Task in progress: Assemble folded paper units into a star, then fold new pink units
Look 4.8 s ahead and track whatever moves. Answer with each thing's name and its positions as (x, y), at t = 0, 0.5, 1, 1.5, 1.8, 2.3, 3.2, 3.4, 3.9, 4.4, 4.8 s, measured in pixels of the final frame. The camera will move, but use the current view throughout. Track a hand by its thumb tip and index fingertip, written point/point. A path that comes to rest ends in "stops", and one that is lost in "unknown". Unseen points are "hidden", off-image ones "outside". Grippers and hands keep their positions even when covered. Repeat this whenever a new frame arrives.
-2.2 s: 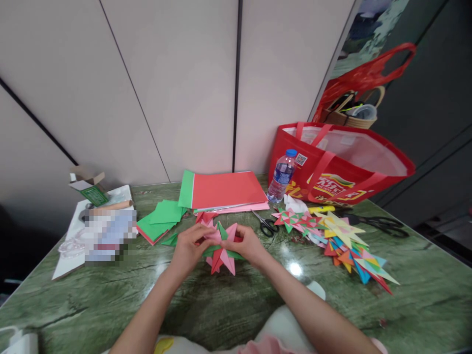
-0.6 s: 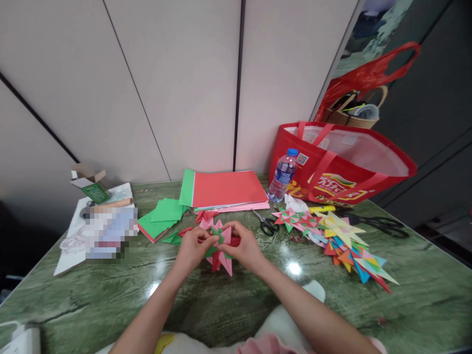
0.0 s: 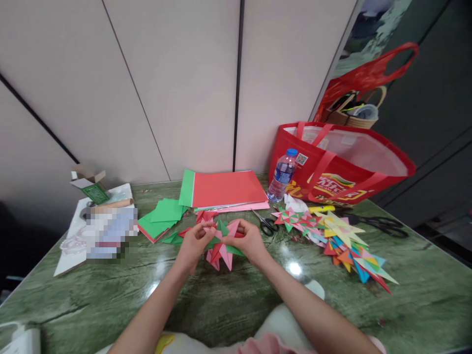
left hand: (218, 230)/(217, 230) (214, 228)/(213, 230) (213, 227)/(212, 231) (213, 226)/(212, 229) (216, 229)/(211, 224) (208, 222)/(211, 219) (216, 229)/(215, 230) (211, 226)/(207, 227) (203, 220)/(206, 214) (208, 225)/(219, 230) (214, 229)/(217, 246)
right hand: (221, 242)/(228, 229) (220, 247)/(223, 226) (219, 244)/(225, 221) (218, 247)/(221, 232) (220, 241)/(225, 218) (219, 241)/(223, 227) (222, 237)/(226, 231) (221, 237)/(227, 220) (231, 224)/(229, 221) (233, 226)/(229, 220) (231, 228)/(225, 228)

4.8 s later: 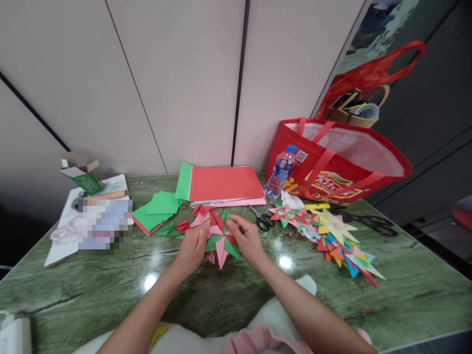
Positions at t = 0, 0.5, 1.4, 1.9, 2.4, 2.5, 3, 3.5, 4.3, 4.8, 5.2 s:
pink, green and red origami star: (223, 236) (224, 235) (222, 228) (222, 232) (223, 221) (224, 222) (223, 226) (222, 232) (220, 233) (217, 235) (216, 240)
left hand: (211, 223)/(213, 240) (213, 225)/(222, 230) (211, 220)/(222, 229) (218, 226)/(219, 248) (209, 217)/(214, 230) (211, 219)/(215, 233) (210, 219)/(211, 211) (211, 224)/(207, 219) (215, 227)/(209, 223) (214, 225)/(214, 228) (218, 230)/(215, 233)
right hand: (227, 222)/(221, 222) (228, 223)/(222, 224) (229, 219)/(230, 209) (222, 224)/(223, 225) (227, 223)/(228, 214) (228, 221)/(230, 214) (226, 223)/(226, 218) (224, 225)/(223, 226) (222, 227)/(221, 227) (223, 225)/(230, 235) (221, 230)/(232, 239)

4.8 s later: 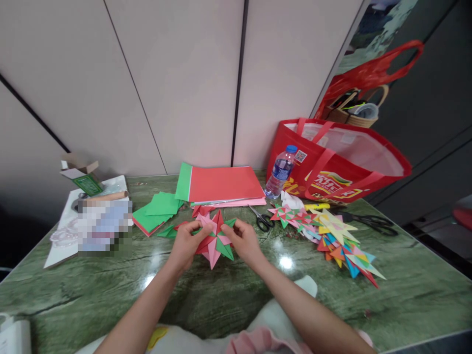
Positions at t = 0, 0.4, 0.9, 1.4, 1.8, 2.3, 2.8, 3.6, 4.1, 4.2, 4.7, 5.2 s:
pink, green and red origami star: (216, 236) (216, 241) (210, 230) (211, 230) (210, 227) (205, 220) (206, 219) (207, 217) (205, 217) (207, 218) stops
left hand: (214, 226)/(214, 229) (217, 231)/(214, 234) (209, 221)/(208, 221) (215, 228)/(211, 226) (213, 225)/(211, 226) (211, 223)/(209, 225) (208, 219)/(207, 230) (210, 220)/(209, 232) stops
right hand: (222, 226)/(229, 236) (220, 231)/(231, 240) (222, 227)/(222, 226) (226, 223)/(227, 226) (221, 232)/(224, 222) (218, 239)/(228, 220) (215, 240)/(219, 235) (216, 235)/(221, 235) (226, 224)/(229, 221) (229, 220)/(230, 219) (225, 226)/(227, 223) (222, 231)/(221, 228)

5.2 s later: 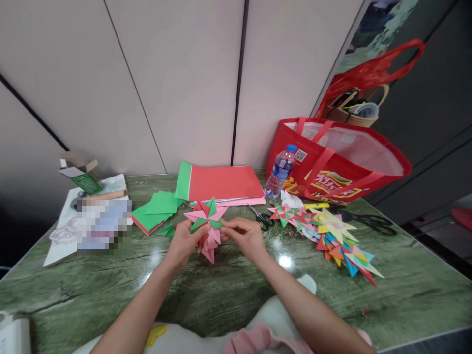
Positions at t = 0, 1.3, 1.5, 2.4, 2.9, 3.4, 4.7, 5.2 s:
pink, green and red origami star: (209, 219) (204, 215) (207, 218) (216, 234) (217, 230) (220, 236) (219, 225) (218, 223)
left hand: (213, 225)/(207, 233) (209, 220)/(203, 225) (210, 224)/(204, 224) (218, 237)/(210, 236) (218, 228)/(217, 229) (221, 235)/(216, 241) (212, 225)/(208, 221) (206, 219)/(209, 215)
right hand: (222, 230)/(221, 227) (222, 226)/(227, 224) (225, 224)/(226, 222) (219, 233)/(222, 225) (220, 227)/(223, 223) (224, 222)/(229, 235) (226, 220)/(224, 222) (229, 216)/(223, 218)

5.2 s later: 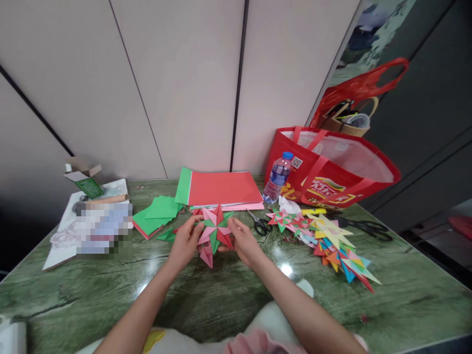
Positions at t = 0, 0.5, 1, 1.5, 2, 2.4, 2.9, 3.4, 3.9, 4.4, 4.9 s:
pink, green and red origami star: (217, 227) (222, 226) (222, 226) (225, 222) (226, 222) (226, 222) (228, 220) (220, 223) (221, 236) stops
left hand: (206, 223)/(209, 219) (223, 260)/(216, 213) (222, 256)/(217, 214) (223, 250)/(221, 221) (225, 252)/(223, 221) (225, 250)/(221, 223) (224, 246)/(213, 220) (209, 226)/(208, 234) (210, 231)/(209, 240) (211, 233)/(211, 232) (212, 232)/(208, 240)
right hand: (228, 220)/(222, 223) (231, 217)/(227, 221) (231, 217)/(228, 213) (230, 221)/(232, 214) (228, 223)/(232, 215) (227, 224)/(232, 216) (230, 222)/(237, 212) (230, 224)/(232, 210) (224, 236)/(223, 229) (223, 231)/(229, 237) (221, 232)/(223, 234)

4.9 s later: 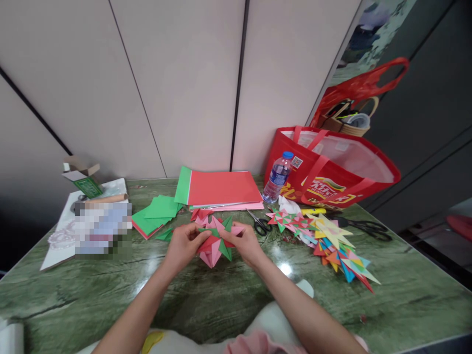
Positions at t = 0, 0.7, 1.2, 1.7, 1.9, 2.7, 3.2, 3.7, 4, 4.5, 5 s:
pink, green and red origami star: (220, 239) (220, 238) (229, 223) (227, 224) (226, 224) (222, 223) (223, 218) (222, 234) stops
left hand: (212, 232)/(208, 241) (212, 231)/(208, 237) (220, 238)/(212, 241) (220, 234)/(216, 246) (221, 233)/(216, 245) (215, 230)/(211, 234) (218, 232)/(214, 241) (210, 226)/(209, 232) (212, 228)/(208, 231) (212, 228)/(207, 234) (210, 234)/(213, 230)
right hand: (221, 232)/(223, 234) (220, 231)/(220, 232) (231, 218)/(229, 218) (226, 221)/(229, 222) (227, 220)/(228, 219) (225, 225)/(224, 220) (229, 222)/(226, 214) (224, 230)/(224, 219) (220, 232)/(222, 227) (219, 234)/(222, 231) (221, 230)/(222, 229)

